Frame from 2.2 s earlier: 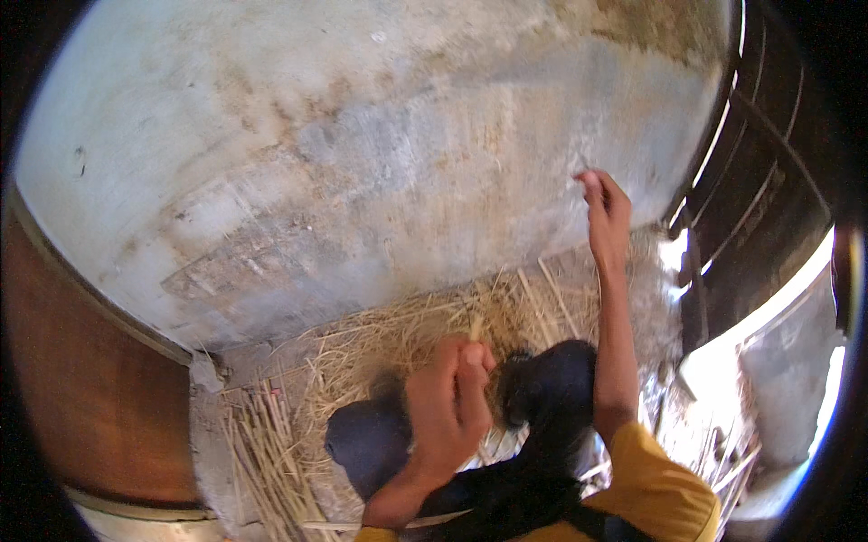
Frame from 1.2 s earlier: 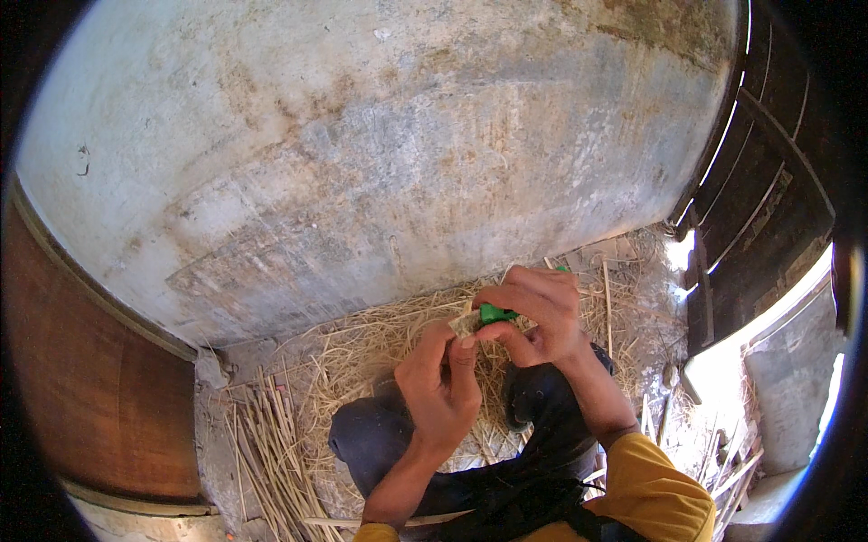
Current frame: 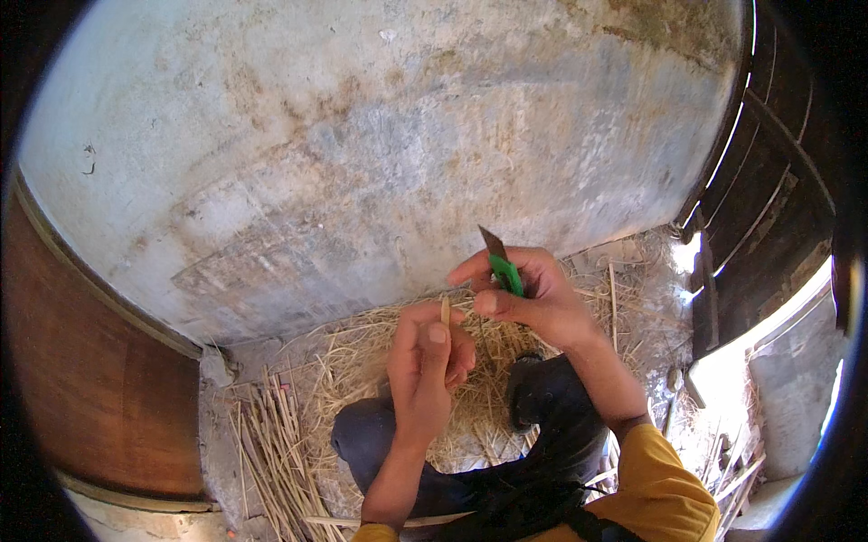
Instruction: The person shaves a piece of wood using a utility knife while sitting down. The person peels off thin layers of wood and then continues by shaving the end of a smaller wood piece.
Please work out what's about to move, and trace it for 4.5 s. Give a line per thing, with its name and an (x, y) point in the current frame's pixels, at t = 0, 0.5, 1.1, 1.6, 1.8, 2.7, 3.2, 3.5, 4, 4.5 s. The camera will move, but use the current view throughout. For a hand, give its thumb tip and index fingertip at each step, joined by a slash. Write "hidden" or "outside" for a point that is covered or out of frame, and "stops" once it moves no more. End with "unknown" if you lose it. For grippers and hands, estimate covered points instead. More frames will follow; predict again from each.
green utility knife: (506, 271) (503, 287) (493, 316) (493, 316) (492, 317) (488, 322) (486, 315) (514, 288) (496, 315) (493, 316)
small wooden stick: (445, 318) (459, 322) (452, 327) (455, 332) (455, 328) (447, 336) (446, 329) (452, 320) stops
left hand: (436, 325)/(455, 315) (462, 326)/(459, 324) (460, 331)/(448, 320) (465, 333)/(451, 319) (464, 331)/(452, 319) (459, 329)/(442, 359) (456, 329)/(451, 331) (455, 325)/(463, 326) (465, 330)/(452, 327) (460, 325)/(459, 332)
right hand: (472, 302)/(454, 275) (463, 312)/(455, 309) (480, 337)/(478, 300) (479, 339)/(478, 301) (480, 341)/(476, 302) (474, 346)/(475, 302) (472, 335)/(475, 299) (488, 306)/(494, 272) (481, 337)/(482, 300) (483, 338)/(480, 297)

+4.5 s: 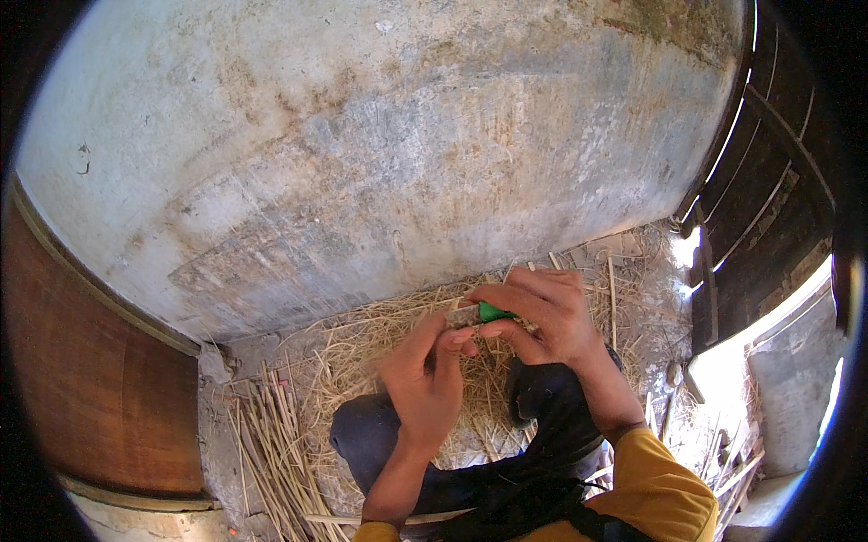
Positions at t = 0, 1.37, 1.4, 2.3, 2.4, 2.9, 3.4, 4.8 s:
left hand: (458, 322)/(457, 330) (474, 324)/(454, 326) (474, 323)/(454, 327) (464, 323)/(440, 356) (462, 322)/(437, 360) (461, 321)/(436, 366) (462, 322)/(455, 317) (464, 322)/(443, 361)

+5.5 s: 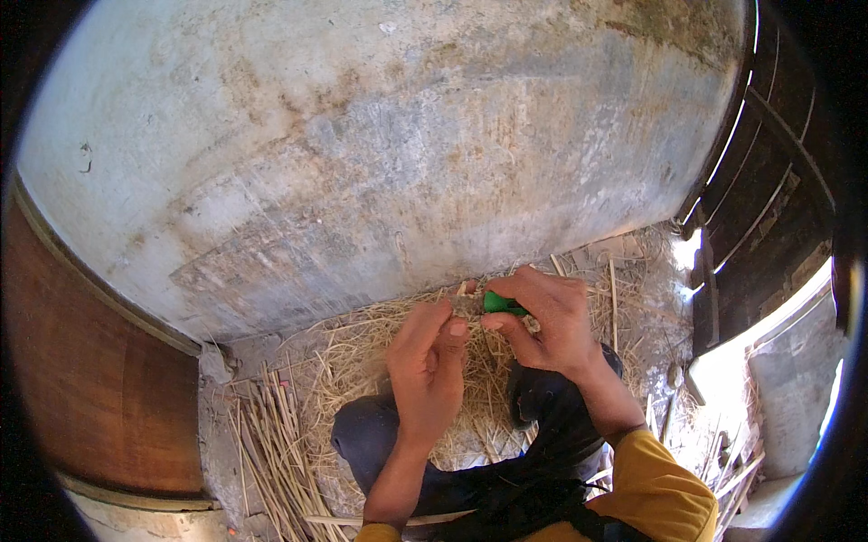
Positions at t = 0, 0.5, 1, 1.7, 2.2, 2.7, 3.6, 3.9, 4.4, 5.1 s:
green utility knife: (498, 304) (497, 308) (559, 230) (508, 306) (506, 304) (505, 289) (495, 308) (497, 308) (597, 185) (528, 271)
small wooden stick: (453, 312) (459, 322) (472, 310) (472, 324) (469, 321) (461, 313) (459, 324) (461, 325) (468, 331) (476, 318)
left hand: (461, 324)/(456, 300) (463, 327)/(455, 321) (474, 325)/(468, 304) (473, 330)/(458, 317) (466, 332)/(456, 314) (457, 323)/(454, 299) (456, 333)/(450, 321) (460, 332)/(454, 331) (462, 340)/(462, 332) (468, 330)/(469, 295)
right hand: (483, 320)/(492, 291) (482, 324)/(489, 293) (555, 235)/(552, 238) (487, 330)/(497, 297) (485, 323)/(497, 292) (482, 304)/(499, 278) (478, 329)/(483, 296) (480, 328)/(485, 297) (574, 192)/(574, 192) (498, 285)/(480, 273)

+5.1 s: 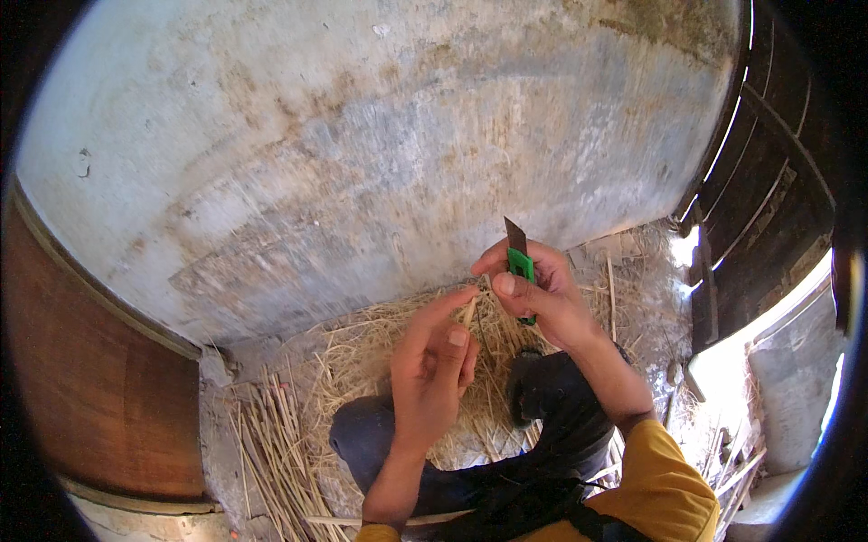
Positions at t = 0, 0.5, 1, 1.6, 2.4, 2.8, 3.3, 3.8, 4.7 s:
green utility knife: (521, 268) (525, 274) (508, 317) (489, 299) (488, 306) (485, 298) (524, 280) (494, 305) (493, 314)
small wooden stick: (469, 316) (481, 313) (476, 326) (457, 314) (453, 321) (448, 313) (457, 310) (463, 319) (458, 328)
left hand: (462, 328)/(463, 293) (477, 326)/(468, 312) (469, 334)/(460, 323) (454, 326)/(446, 334) (450, 325)/(447, 335) (445, 325)/(442, 332) (459, 328)/(454, 328) (461, 330)/(446, 334) (449, 333)/(457, 346)
right hand: (491, 283)/(473, 272) (494, 282)/(482, 291) (491, 341)/(494, 306) (479, 320)/(479, 288) (479, 325)/(482, 296) (483, 303)/(484, 279) (507, 292)/(511, 271) (484, 326)/(486, 293) (482, 339)/(486, 300)

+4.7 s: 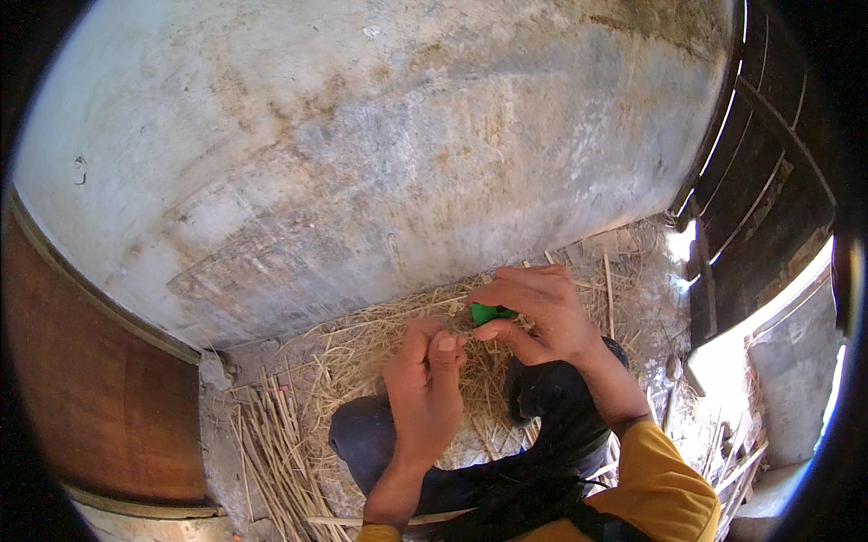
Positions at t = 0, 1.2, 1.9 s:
green utility knife: (487, 313) (491, 311) (541, 255)
right hand: (476, 338)/(480, 299) (478, 337)/(484, 300) (525, 270)/(525, 251)

